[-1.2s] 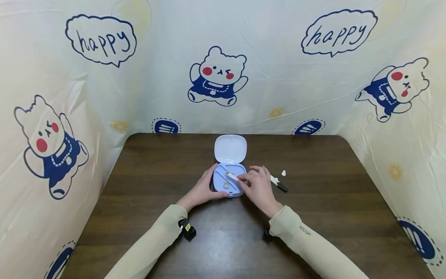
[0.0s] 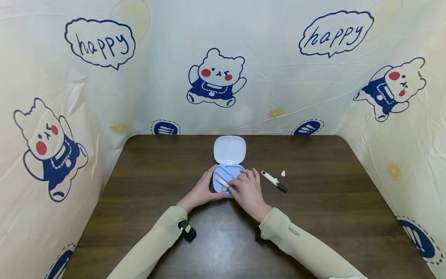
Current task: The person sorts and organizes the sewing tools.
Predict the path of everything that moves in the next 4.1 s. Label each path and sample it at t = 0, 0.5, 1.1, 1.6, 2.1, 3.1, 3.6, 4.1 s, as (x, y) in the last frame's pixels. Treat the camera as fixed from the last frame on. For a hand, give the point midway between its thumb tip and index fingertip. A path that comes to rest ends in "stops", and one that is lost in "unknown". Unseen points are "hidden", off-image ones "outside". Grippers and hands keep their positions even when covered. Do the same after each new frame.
right hand: (221, 187) (223, 186) (236, 182) (252, 179) (269, 175) (278, 187) stops

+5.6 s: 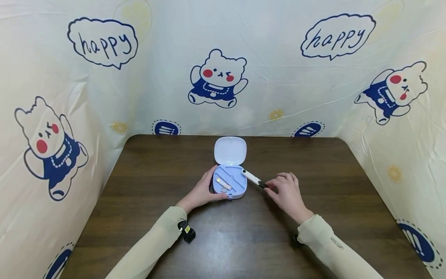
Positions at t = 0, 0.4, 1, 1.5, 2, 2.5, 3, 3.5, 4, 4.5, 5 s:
white thread snips with black cap: (256, 180) (247, 180) (237, 179) (233, 179) stops
right hand: (259, 188) (251, 188) (241, 188) (235, 189) (233, 188) (233, 188) (233, 187) (234, 187) (244, 184) (260, 181) (270, 179)

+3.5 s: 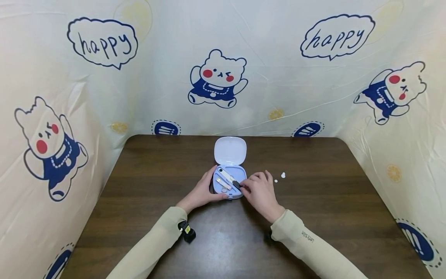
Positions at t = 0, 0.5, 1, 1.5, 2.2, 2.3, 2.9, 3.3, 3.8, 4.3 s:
right hand: (234, 187) (244, 184) (260, 181) (270, 179) (271, 181) (271, 181) (272, 180) (276, 176) (278, 180) (278, 180)

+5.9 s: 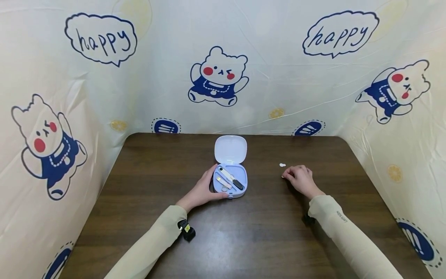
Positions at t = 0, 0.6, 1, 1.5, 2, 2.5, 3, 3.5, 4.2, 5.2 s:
small white button: (282, 177) (278, 176) (269, 174) (260, 174) (249, 174) (241, 175) stops
right hand: (278, 177) (274, 175) (265, 174) (255, 173) (245, 173) (236, 176) (234, 177) (234, 177) (264, 169) (275, 167)

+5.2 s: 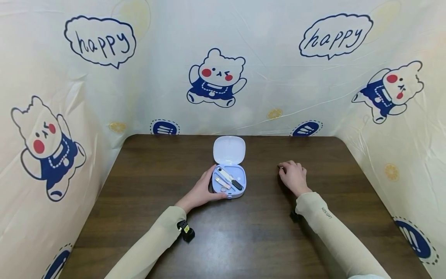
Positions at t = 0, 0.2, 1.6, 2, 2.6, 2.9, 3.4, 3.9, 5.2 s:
white needle threader: (282, 167) (282, 166) (282, 165) (282, 165) (276, 168) (271, 169) (264, 169) (258, 169) (242, 170)
right hand: (273, 167) (275, 167) (278, 168) (279, 167) (273, 170) (268, 170) (261, 171) (255, 170) (237, 172)

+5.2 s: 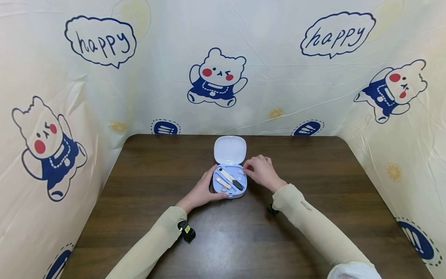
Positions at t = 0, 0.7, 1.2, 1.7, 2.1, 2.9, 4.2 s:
right hand: (238, 172) (235, 172) (235, 172) (235, 173) (237, 167) (242, 142) (234, 142)

